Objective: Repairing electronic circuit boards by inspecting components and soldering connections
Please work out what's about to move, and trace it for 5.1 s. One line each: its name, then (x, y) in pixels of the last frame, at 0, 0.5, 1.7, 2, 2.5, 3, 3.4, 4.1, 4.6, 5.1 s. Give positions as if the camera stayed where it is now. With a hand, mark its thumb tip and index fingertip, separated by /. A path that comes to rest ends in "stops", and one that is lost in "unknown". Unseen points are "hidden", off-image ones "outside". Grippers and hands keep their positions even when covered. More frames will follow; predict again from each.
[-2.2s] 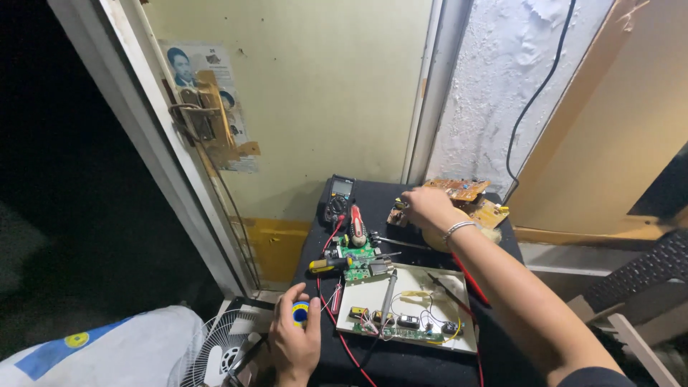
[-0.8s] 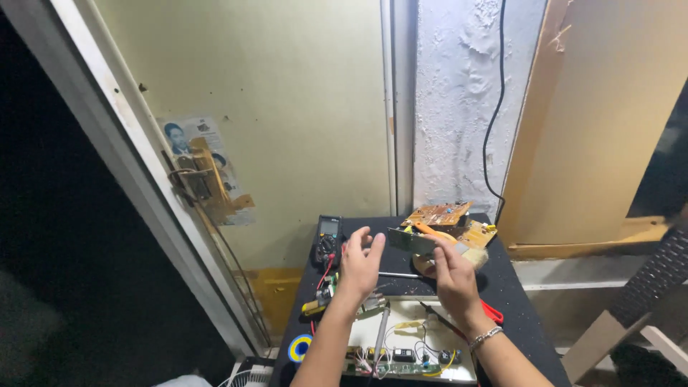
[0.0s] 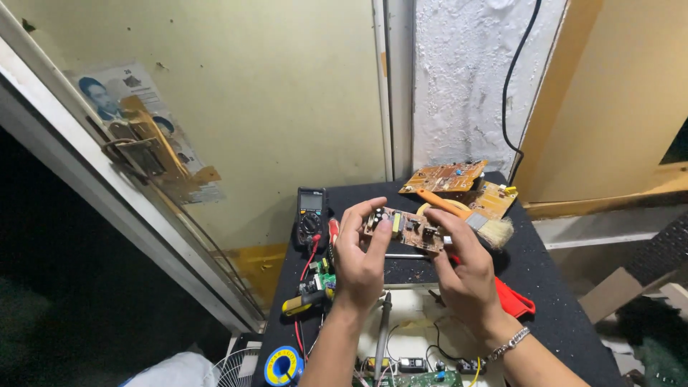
small green circuit board with brown component side: (404, 229) (407, 233) (415, 239) (407, 221) (405, 226) (413, 227) (417, 232) (423, 230) (399, 269) (403, 274)
orange soldering iron: hidden hidden hidden hidden hidden hidden hidden hidden (558, 324) (601, 318)
left hand: (384, 221)/(386, 202) (387, 217)/(386, 225) (408, 238)/(407, 230) (407, 234)/(406, 227) (407, 236)/(405, 230) (414, 239)/(410, 235) (409, 238)/(409, 246) (410, 240)/(408, 245) (389, 281)/(384, 287) (393, 287)/(390, 293)
right hand: (437, 242)/(430, 213) (432, 242)/(435, 217) (433, 233)/(433, 203) (410, 253)/(413, 218) (427, 243)/(411, 225) (422, 246)/(421, 216) (422, 250)/(425, 218) (574, 199)/(562, 177) (629, 331)/(612, 327) (567, 328)/(547, 340)

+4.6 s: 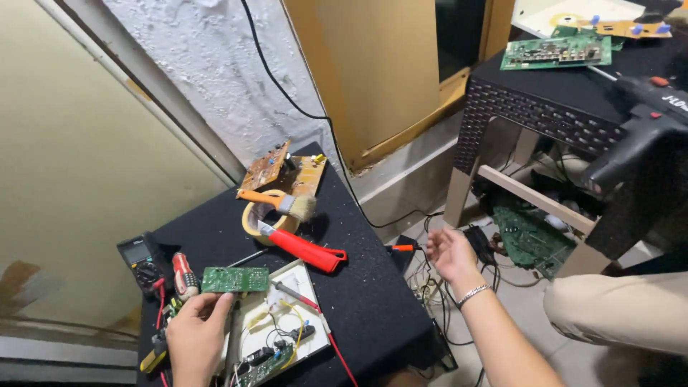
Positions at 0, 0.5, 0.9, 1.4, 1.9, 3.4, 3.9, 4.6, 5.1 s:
small green circuit board with brown component side: (235, 279) (233, 285) (234, 284) (235, 288) (235, 294) (233, 296) (238, 294) (235, 293) (232, 293)
orange soldering iron: (402, 247) (420, 231) (436, 216) (460, 193) (300, 303) (312, 308) (281, 347) (279, 344) (324, 293)
left hand: (227, 296)/(228, 302) (225, 302)/(227, 308) (227, 300)/(228, 307) (228, 302)/(230, 308) (226, 309)/(231, 310) stops
right hand: (444, 229)/(433, 232) (429, 238)/(421, 254) (422, 229)/(414, 233) (490, 209)/(483, 193) (314, 318)/(298, 296) (333, 322)/(313, 304) (292, 366)/(272, 350) (290, 366)/(271, 348) (343, 303)/(323, 287)

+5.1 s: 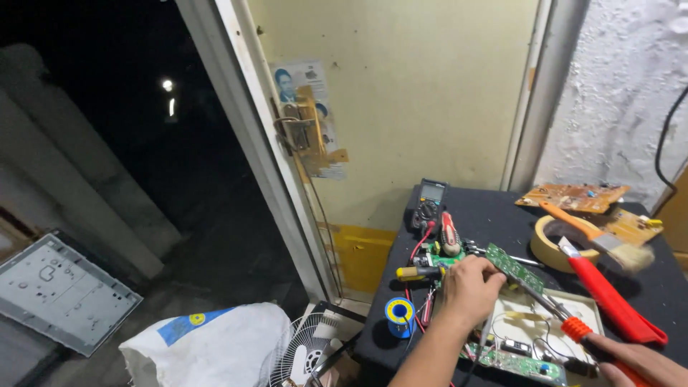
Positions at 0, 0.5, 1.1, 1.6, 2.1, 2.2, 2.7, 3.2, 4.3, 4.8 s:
small green circuit board with brown component side: (515, 269) (512, 264) (517, 267) (518, 270) (518, 271) (523, 271) (523, 280) (511, 281) (499, 274) (509, 277)
orange soldering iron: (586, 339) (585, 330) (623, 334) (611, 306) (645, 308) (635, 303) (607, 286) (533, 253) (523, 256) (603, 255)
red multimeter probe: (588, 318) (588, 318) (588, 318) (588, 318) (588, 318) (588, 318) (508, 285) hidden (472, 297) (469, 291)
left hand: (502, 275)/(495, 279) (502, 273)/(497, 274) (501, 271)/(499, 275) (501, 266)/(501, 283) (495, 261)/(491, 282) (497, 256)/(488, 283) (524, 292)/(536, 300) (461, 298)/(455, 315) (479, 302)/(461, 321) (476, 299)/(460, 308)
right hand: (603, 364)/(589, 332) (608, 357)/(593, 330) (635, 364)/(628, 331) (612, 350)/(595, 312) (629, 349)/(622, 311) (617, 344)/(616, 306) (573, 322)/(599, 288) (538, 305)/(520, 249) (525, 305)/(510, 257) (615, 255)/(598, 242)

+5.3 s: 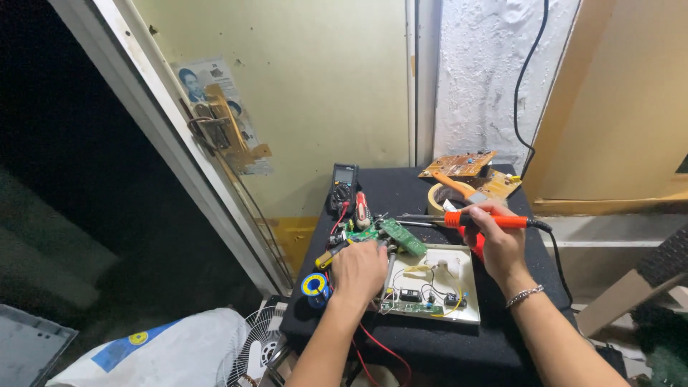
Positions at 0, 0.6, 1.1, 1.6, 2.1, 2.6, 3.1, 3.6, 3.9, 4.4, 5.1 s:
orange soldering iron: (464, 219) (456, 230) (446, 233) (443, 235) (444, 237) stops
left hand: (384, 250)/(373, 259) (383, 248)/(372, 255) (382, 248)/(371, 257) (383, 249)/(371, 252) (384, 249)/(372, 251) (375, 252)/(364, 260) (420, 235)/(408, 239) (387, 245)/(375, 250) (381, 248)/(370, 252) (386, 250)/(376, 254) (384, 251)/(373, 258)
right hand: (473, 209)/(463, 211) (459, 220)/(451, 224) (448, 224)/(442, 228) (445, 227)/(439, 230) (446, 228)/(439, 232) (444, 230)/(441, 236) (448, 235)/(443, 237) (451, 229)/(445, 232) (449, 230)/(443, 233) (450, 231)/(443, 235) (449, 231)/(442, 239)

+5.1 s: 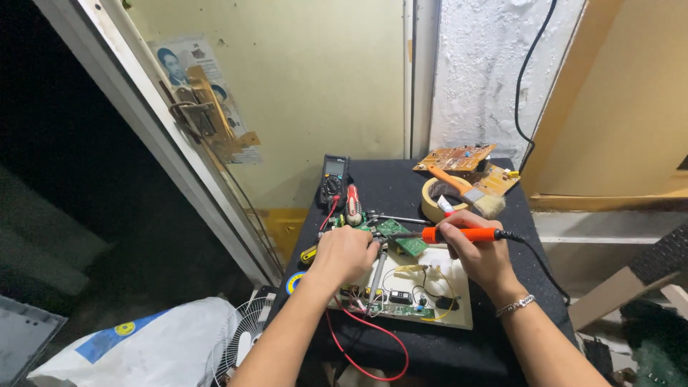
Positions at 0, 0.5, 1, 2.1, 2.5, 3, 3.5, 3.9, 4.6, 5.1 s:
small green circuit board with brown component side: (402, 238) (402, 238) (402, 238) (408, 209) (400, 216) (403, 223) stops
orange soldering iron: (441, 234) (446, 233) (445, 223) (440, 197) (429, 204) (464, 223) (473, 249) (465, 252) (461, 255) (459, 256)
left hand: (376, 244)/(365, 250) (380, 244)/(368, 248) (378, 245)/(366, 251) (395, 213)/(394, 210) (393, 223)/(393, 226) (392, 226)/(392, 229) (393, 227)/(392, 233) stops
right hand: (443, 225)/(437, 233) (449, 223)/(443, 230) (439, 221)/(432, 216) (424, 233)/(432, 190) (415, 237)/(419, 198) (473, 215)/(462, 222) (483, 244)/(473, 246) (474, 249)/(462, 249) (470, 251)/(459, 249) (467, 254)/(458, 253)

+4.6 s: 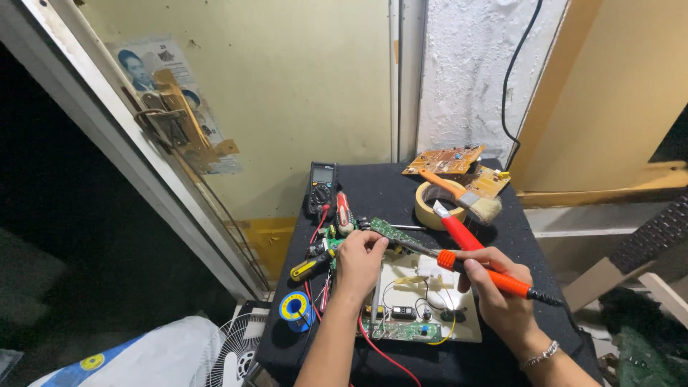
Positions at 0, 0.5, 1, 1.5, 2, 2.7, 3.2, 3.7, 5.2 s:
orange soldering iron: (460, 266) (458, 267) (458, 267) (456, 266) (460, 265) (415, 219) stops
left hand: (384, 239)/(384, 245) (383, 239)/(382, 247) (382, 241)/(380, 247) (381, 241)/(380, 246) (383, 241)/(383, 245) (389, 243)/(386, 244) (389, 245)/(382, 247) (336, 245)/(330, 240) (370, 270)/(368, 260)
right hand: (470, 262)/(456, 260) (467, 265)/(457, 263) (466, 265)/(456, 263) (464, 265)/(454, 264) (471, 264)/(459, 259) (409, 254)/(403, 211) (410, 254)/(401, 213) (411, 257)/(404, 213) (408, 260)/(400, 216)

